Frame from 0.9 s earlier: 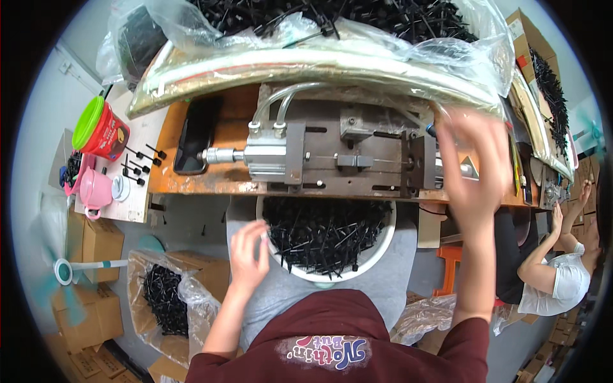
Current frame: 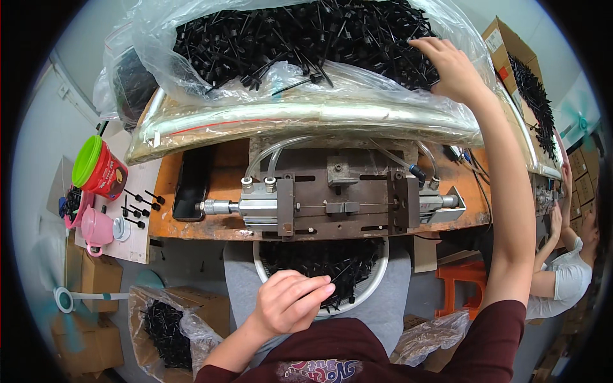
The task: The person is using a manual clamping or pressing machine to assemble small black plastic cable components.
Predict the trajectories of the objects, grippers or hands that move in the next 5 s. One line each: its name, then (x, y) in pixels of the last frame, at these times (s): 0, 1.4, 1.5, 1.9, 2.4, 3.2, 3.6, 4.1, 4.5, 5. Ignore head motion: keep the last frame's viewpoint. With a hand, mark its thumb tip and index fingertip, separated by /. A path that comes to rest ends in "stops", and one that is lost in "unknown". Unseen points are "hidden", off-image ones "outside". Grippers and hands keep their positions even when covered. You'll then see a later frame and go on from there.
small bunch of black plastic stem parts: hidden (391, 25) (374, 39) (421, 23) (424, 34) (402, 200) (424, 213) (419, 235) (415, 241) (433, 233)
black plastic stem with cap: hidden hidden hidden hidden hidden (362, 257) (343, 206) (344, 203) (342, 228) hidden
black plastic stem with cap: hidden hidden hidden hidden hidden hidden hidden hidden (378, 272) (343, 204)
left hand: (317, 292)/(331, 285) (337, 298)/(345, 288) (341, 298)/(349, 284) (345, 288)/(351, 264) (352, 272)/(354, 229) (347, 287)/(357, 260) (343, 254)/(346, 239) (342, 251)/(345, 235) (365, 313)/(378, 288) (349, 249)/(348, 234)
right hand: (435, 69)/(412, 39) (395, 31)/(390, 25) (378, 45)/(372, 36) (419, 24)/(412, 24) (425, 37)/(423, 35) (412, 193)/(403, 184) (434, 208)/(432, 198) (429, 229)/(425, 224) (420, 232)/(411, 232) (433, 235)/(429, 217)

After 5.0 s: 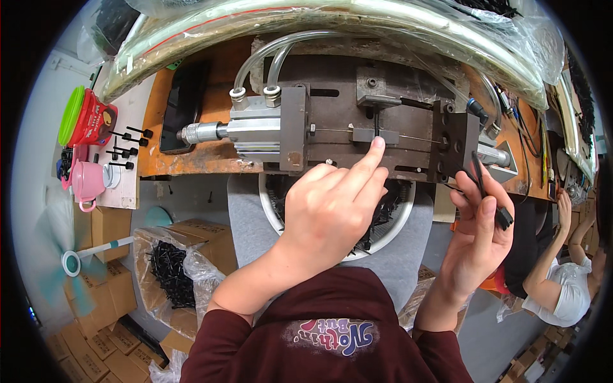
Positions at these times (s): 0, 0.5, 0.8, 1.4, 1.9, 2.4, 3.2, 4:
small bunch of black plastic stem parts: (489, 197) (420, 211) (469, 228) (444, 223) (378, 143) (375, 137) hidden hidden
black plastic stem with cap: (376, 132) (374, 151) hidden hidden hidden hidden hidden hidden
black plastic stem with cap: hidden hidden (389, 171) (377, 133) hidden hidden hidden hidden
handful of black plastic stem parts: hidden hidden hidden hidden hidden hidden outside (404, 180)
left hand: (376, 193)/(378, 173) (405, 240)/(415, 219) (375, 232)/(390, 204) (365, 195)/(371, 177) (347, 266)/(354, 251) (342, 258)/(356, 225) (347, 273)/(354, 251) (363, 214)/(383, 186)
right hand: (490, 200)/(485, 174) (413, 222)/(406, 192) (465, 217)/(449, 180) (405, 241)/(452, 208) (384, 202)/(381, 183) (385, 173)/(399, 140) outside (393, 174)/(386, 173)

